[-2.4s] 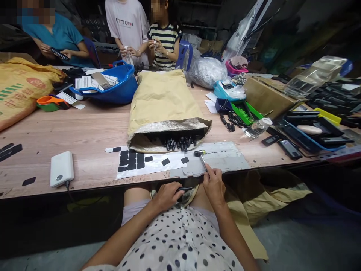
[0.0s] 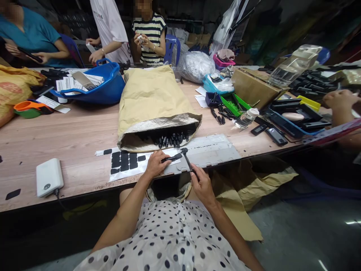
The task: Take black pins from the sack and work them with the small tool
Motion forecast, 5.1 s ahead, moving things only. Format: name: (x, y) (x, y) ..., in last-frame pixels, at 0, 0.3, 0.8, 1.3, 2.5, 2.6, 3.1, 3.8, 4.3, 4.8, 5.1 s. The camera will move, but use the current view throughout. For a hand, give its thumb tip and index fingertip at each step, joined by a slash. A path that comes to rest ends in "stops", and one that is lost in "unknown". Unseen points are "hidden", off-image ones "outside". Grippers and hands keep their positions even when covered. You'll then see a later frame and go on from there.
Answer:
small mallet with black grip: (189, 163) (185, 168) (179, 168) (200, 160) (198, 158) (198, 159) (198, 159) (194, 162) (184, 168) (185, 166) (199, 161)
black pin: hidden hidden hidden hidden hidden hidden (162, 149) (172, 158) stops
left hand: (169, 160)/(171, 158) (169, 160)/(171, 158) (169, 160)/(171, 159) (169, 160)/(171, 158) (162, 144)/(163, 145) (159, 140)/(159, 140) (160, 153)/(161, 150) (168, 161)/(170, 157) stops
right hand: (192, 172)/(188, 163) (188, 176)/(182, 166) (183, 177)/(177, 167) (203, 167)/(199, 159) (201, 167)/(197, 159) (201, 167)/(197, 159) (201, 167)/(197, 159) (196, 170)/(192, 161) (187, 175)/(181, 165) (189, 173)/(183, 164) (201, 170)/(197, 161)

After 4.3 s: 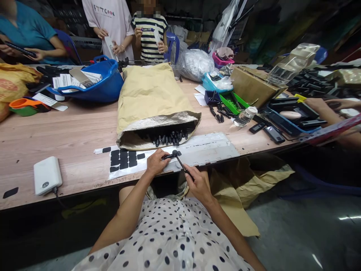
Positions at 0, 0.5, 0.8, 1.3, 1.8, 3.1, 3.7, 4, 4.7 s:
small mallet with black grip: (183, 166) (184, 164) (197, 159) (196, 160) (197, 160) (195, 159) (196, 160) (196, 159) (183, 168)
black pin: (170, 157) (170, 157) (171, 156) (171, 156) (178, 183) hidden hidden hidden hidden
black pin: hidden hidden hidden hidden hidden (156, 143) (168, 155) (171, 157) (171, 158)
left hand: (168, 159)/(170, 156) (168, 160)/(170, 156) (167, 159)/(169, 156) (167, 156)/(169, 156) (174, 183)/(176, 184) (156, 144)/(155, 145) (165, 158)/(166, 155) (169, 160)/(170, 157) (169, 160)/(171, 157)
right hand: (186, 173)/(180, 163) (188, 171)/(182, 162) (200, 168)/(196, 159) (198, 169)/(195, 159) (197, 168)/(194, 159) (196, 169)/(194, 159) (196, 169)/(194, 158) (195, 169)/(194, 158) (186, 178)/(181, 165)

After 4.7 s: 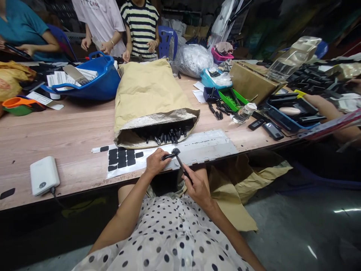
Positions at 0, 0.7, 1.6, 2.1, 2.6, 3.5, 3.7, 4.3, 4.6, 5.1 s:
small mallet with black grip: (182, 166) (183, 163) (195, 157) (195, 157) (194, 158) (195, 157) (186, 161) (183, 164) (181, 165) (195, 157)
black pin: (170, 156) (170, 156) (178, 171) hidden hidden hidden hidden hidden hidden hidden
left hand: (168, 158)/(170, 156) (167, 159)/(169, 153) (174, 172)/(176, 173) unknown
right hand: (185, 176)/(179, 163) (185, 173)/(181, 161) (195, 168)/(194, 156) (194, 168)/(194, 156) (194, 168)/(194, 156) (194, 169)/(193, 157) (189, 171)/(186, 162) (185, 175)/(181, 165) (184, 175)/(180, 166) (197, 168)/(194, 158)

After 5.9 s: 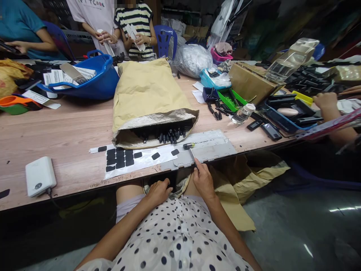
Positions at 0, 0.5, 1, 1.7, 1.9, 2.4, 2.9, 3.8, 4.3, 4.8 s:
small mallet with black grip: (193, 157) (193, 157) (194, 157) (185, 162) (183, 164) (176, 168) (201, 153) (201, 151) (200, 151) (201, 154)
black pin: hidden hidden (159, 148) (167, 156) (168, 156) (166, 156) (170, 157) (167, 159) stops
left hand: (170, 188)/(171, 186) (147, 138)/(145, 137) (158, 150)/(158, 149) (167, 158)/(167, 156) (167, 158)/(167, 157) (166, 158)/(167, 157) (169, 160)/(169, 157) (169, 160)/(167, 161) stops
right hand: (196, 168)/(192, 158) (195, 168)/(192, 158) (195, 168)/(192, 158) (187, 172)/(184, 161) (184, 175)/(181, 162) (179, 179)/(174, 166) (203, 162)/(199, 153) (201, 154)/(200, 154) (199, 152)/(198, 146) (200, 151)/(199, 146)

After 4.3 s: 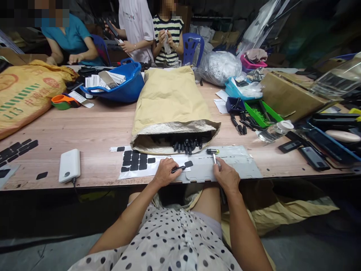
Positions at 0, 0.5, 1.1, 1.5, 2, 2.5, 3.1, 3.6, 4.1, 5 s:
small mallet with black grip: (216, 165) (216, 168) (218, 166) (218, 165) (217, 165) (218, 166) (218, 167) (218, 167) (202, 176) (212, 172)
black pin: hidden hidden hidden hidden hidden hidden (162, 146) (182, 161) (183, 162) (186, 164)
left hand: (180, 169)/(178, 170) (178, 169)/(177, 170) (179, 166)/(178, 167) (184, 179)/(184, 177) (177, 191)/(172, 196) (156, 137)/(154, 136) (163, 149)/(163, 145) (180, 164)/(181, 161) (180, 165)/(182, 162) (183, 166)/(184, 163)
right hand: (215, 165)/(214, 158) (216, 165)/(215, 159) (216, 162)/(216, 152) (217, 161)/(216, 151) (216, 161)/(216, 151) (216, 162)/(215, 152) (216, 162)/(215, 151) (215, 161)/(215, 158) (201, 172)/(196, 163) (206, 170)/(200, 160)

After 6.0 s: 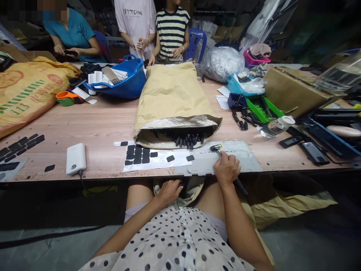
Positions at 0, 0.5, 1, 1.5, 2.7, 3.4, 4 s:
small mallet with black grip: (226, 165) (226, 164) (226, 164) (226, 164) (197, 173) (227, 162) (225, 162)
black pin: hidden hidden (174, 142) (181, 157) (182, 158) (185, 158) hidden
left hand: (181, 187)/(183, 184) (179, 150)/(179, 150) (173, 145)/(173, 144) (179, 160)/(179, 157) (182, 161)/(182, 158) (183, 162)/(182, 160) (178, 189)/(179, 189)
right hand: (221, 158)/(219, 152) (221, 158)/(220, 152) (220, 157)/(219, 152) (221, 157)/(220, 151) (194, 167)/(187, 159) (221, 155)/(218, 150) (219, 155)/(218, 149)

